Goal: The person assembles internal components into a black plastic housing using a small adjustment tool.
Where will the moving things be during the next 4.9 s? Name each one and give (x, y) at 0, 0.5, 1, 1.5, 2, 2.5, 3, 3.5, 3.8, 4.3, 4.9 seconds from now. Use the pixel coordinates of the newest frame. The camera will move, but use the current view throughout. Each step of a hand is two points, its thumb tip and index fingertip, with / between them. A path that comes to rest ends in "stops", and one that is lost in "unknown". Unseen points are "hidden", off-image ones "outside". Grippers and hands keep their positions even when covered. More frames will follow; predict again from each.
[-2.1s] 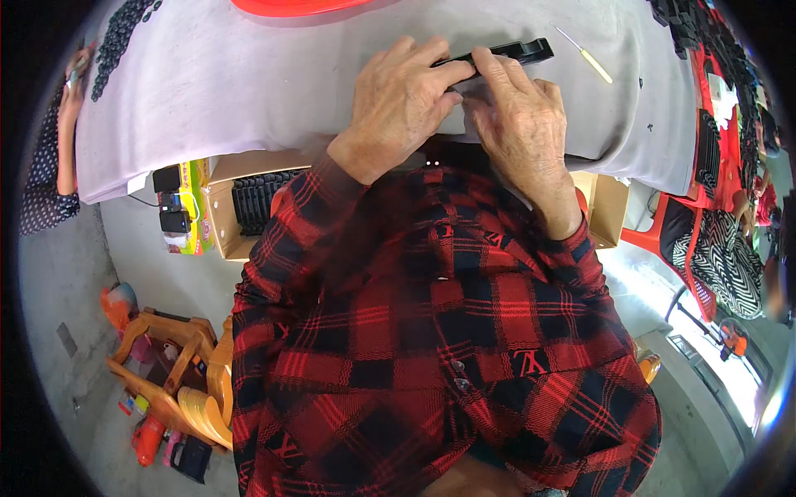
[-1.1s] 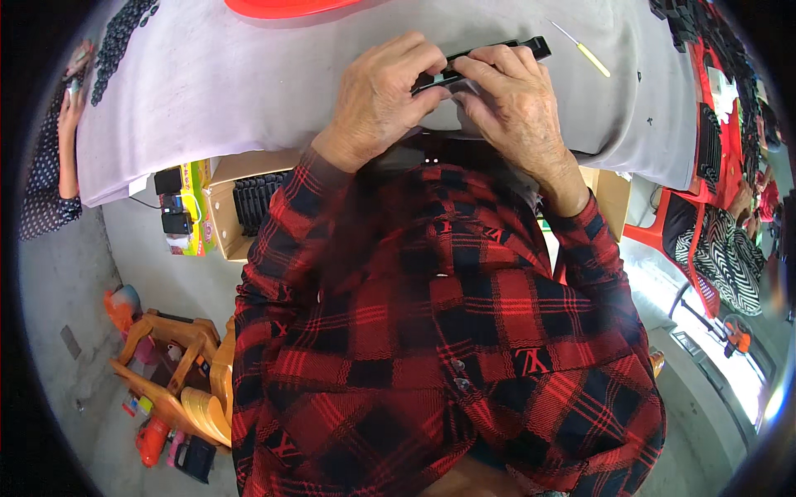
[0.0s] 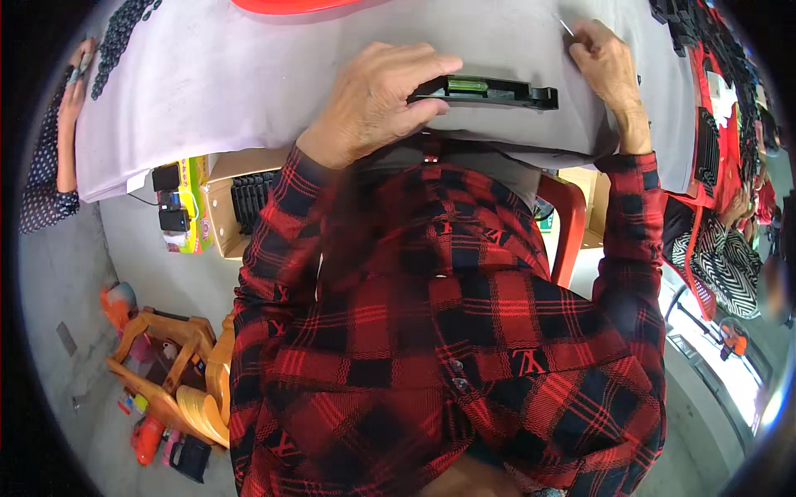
small yellow-green handled pick tool: (582, 43) (583, 48) (523, 66) (532, 70) (520, 69) (515, 68) (516, 76) (491, 70) (497, 70) (494, 69) (609, 83)
left hand: (437, 111)/(456, 66) (445, 104)/(459, 66) (452, 102)/(467, 80) (453, 101)/(467, 84) (454, 103)/(468, 86) (453, 99)/(461, 80) (448, 100)/(446, 75) (448, 103)/(443, 75) (451, 105)/(446, 77) (448, 101)/(441, 75) (441, 104)/(435, 75)
right hand: (581, 45)/(575, 31) (591, 27)/(578, 28) (564, 12)/(517, 41) (577, 36)/(538, 49) (584, 30)/(534, 56) (552, 11)/(511, 44) (576, 15)/(542, 51) (558, 19)/(521, 59) (565, 15)/(533, 61) outside/(514, 47) (632, 30)/(616, 58)

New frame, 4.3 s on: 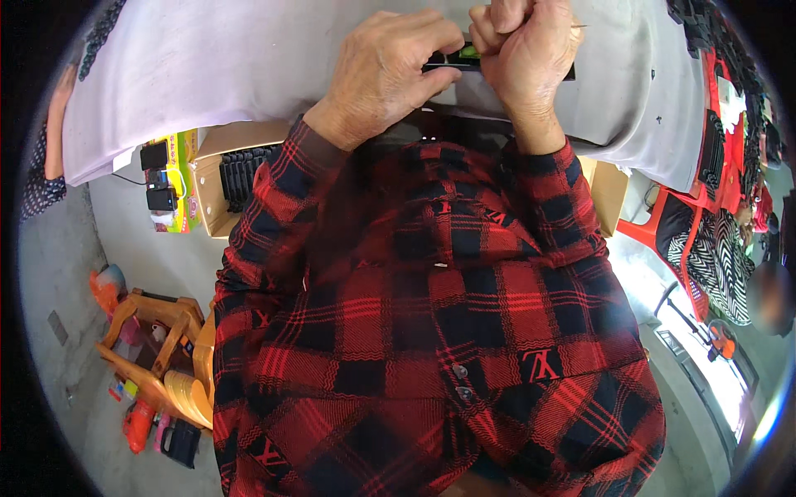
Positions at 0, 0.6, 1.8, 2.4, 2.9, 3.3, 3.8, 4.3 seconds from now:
small yellow-green handled pick tool: (510, 42) (624, 72) (572, 55) (544, 50) (545, 51) (591, 40) hidden hidden
left hand: (453, 76)/(447, 48) (446, 79)/(441, 48) (448, 77)/(456, 40) (452, 78)/(460, 40) (451, 79)/(462, 43) (446, 75)/(454, 36) (436, 93)/(441, 39) (440, 89)/(444, 44)
right hand: outside/(530, 24) (652, 24)/(634, 49) (638, 21)/(591, 31) outside/(550, 32) outside/(549, 34) outside/(589, 12) outside outside

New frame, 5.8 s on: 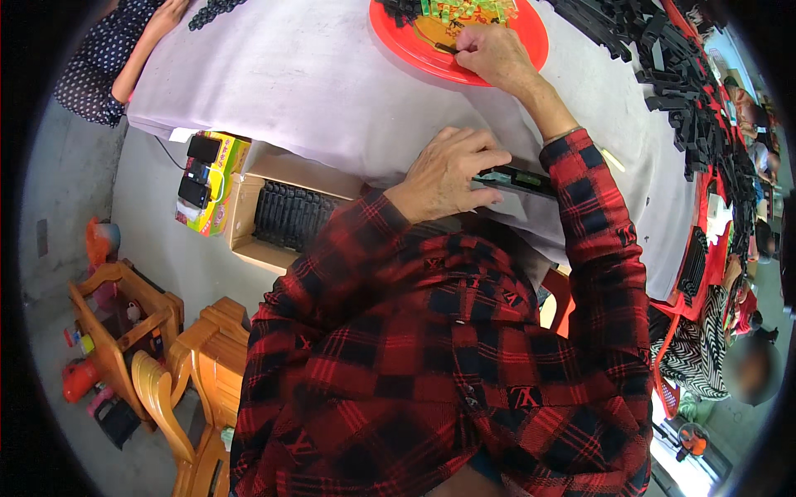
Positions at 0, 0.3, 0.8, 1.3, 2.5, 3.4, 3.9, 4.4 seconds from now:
small flat black plastic strip: (449, 50) (481, 74) (502, 126) (535, 173) stops
left hand: (493, 193)/(505, 158) (474, 121)/(469, 98) (495, 135)/(499, 106) (527, 180)/(545, 143) (510, 191)/(525, 161) (509, 189)/(526, 181) (496, 188)/(516, 180) (494, 190)/(521, 180)
right hand: (460, 55)/(465, 49) (496, 84)/(493, 70) (517, 135)/(521, 117) (546, 171)/(550, 165) (547, 177)/(550, 179) stops

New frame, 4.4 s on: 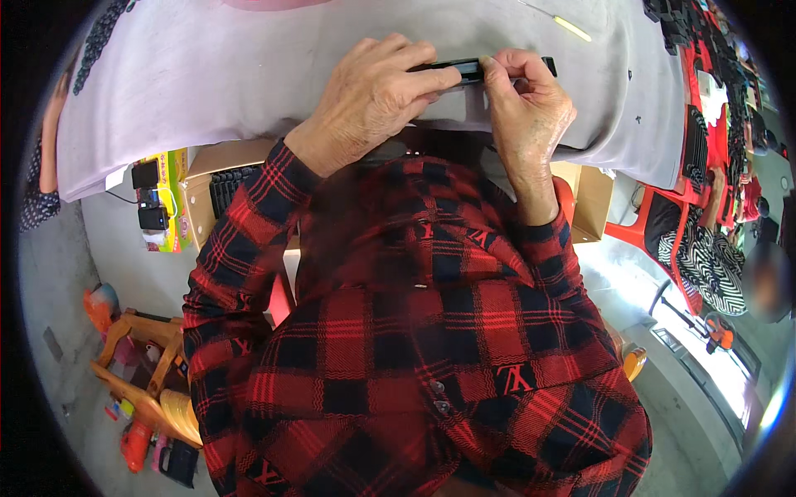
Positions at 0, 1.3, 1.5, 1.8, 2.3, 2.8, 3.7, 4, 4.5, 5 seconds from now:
long black plastic housing: (474, 72) (479, 73) (478, 73) (480, 72) (483, 72) (486, 67) stops
small yellow-green handled pick tool: (563, 24) (563, 24) (563, 24) (563, 24) (563, 24) (563, 24) (557, 26) (580, 36) (545, 91) (536, 75)
left hand: (423, 96)/(452, 75) (432, 93)/(453, 76) (432, 92)/(451, 76) (432, 93)/(452, 78) (439, 90)/(460, 78) (439, 86)/(466, 69) (436, 85)/(462, 71) (433, 86)/(459, 68) (437, 83)/(456, 69) (443, 83)/(461, 70)
right hand: (484, 59)/(494, 61) (492, 84)/(504, 69) (487, 86)/(500, 68) (482, 94)/(492, 75) (483, 95)/(492, 74) (544, 59)/(548, 52) (551, 25)/(551, 18) (572, 36)/(571, 31) (529, 75)/(538, 71) (520, 61)/(533, 55)

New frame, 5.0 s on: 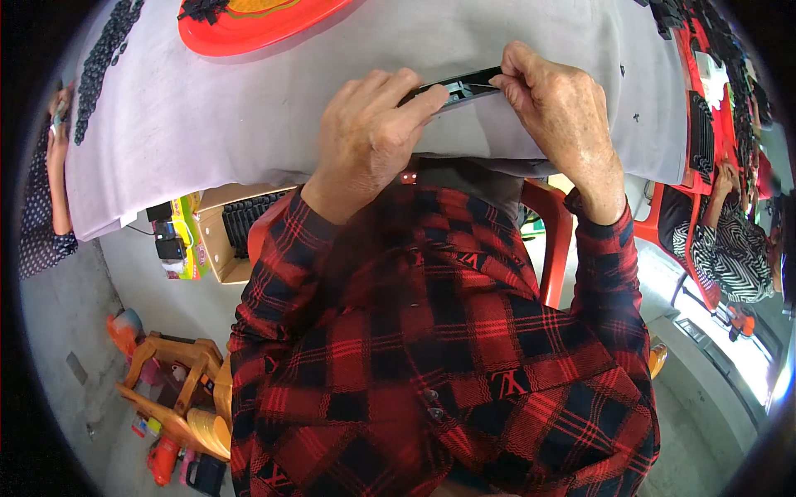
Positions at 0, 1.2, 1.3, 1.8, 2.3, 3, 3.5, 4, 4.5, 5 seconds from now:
small yellow-green handled pick tool: (517, 91) (515, 87) (510, 88) (513, 85) (514, 82) (520, 81) (549, 50) (553, 37) (511, 54) (521, 61)
right hand: (500, 77)/(512, 69) (481, 78)/(517, 80) (478, 77)/(515, 79) (481, 80)/(520, 79) (486, 74)/(523, 78) (491, 72)/(529, 79) (525, 42)/(548, 60) outside/(528, 4) outside/(525, 31) (594, 8)/(566, 44)

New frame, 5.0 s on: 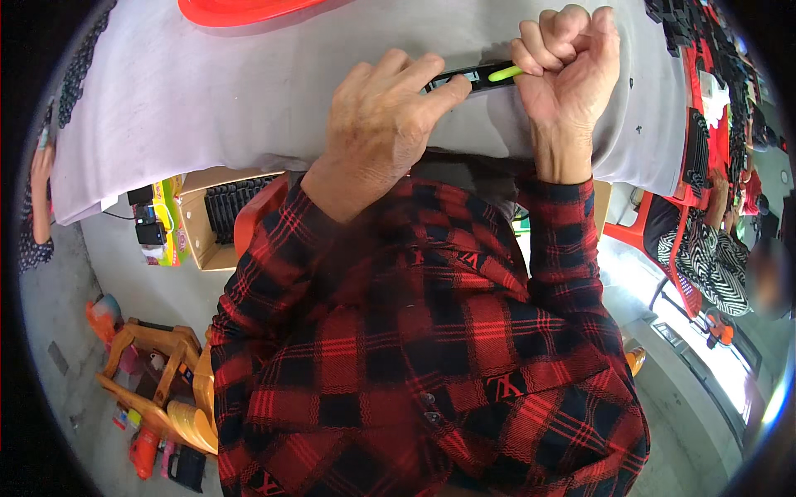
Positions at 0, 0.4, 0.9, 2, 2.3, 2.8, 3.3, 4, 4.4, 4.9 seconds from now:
small yellow-green handled pick tool: (540, 63) (527, 59) stops
right hand: (619, 22)/(587, 53) (609, 13)/(562, 50) (602, 9)/(553, 51) (610, 21)/(562, 60) (611, 23)/(560, 63) (605, 13)/(560, 58) (593, 7)/(548, 50) (598, 16)/(555, 57) stops

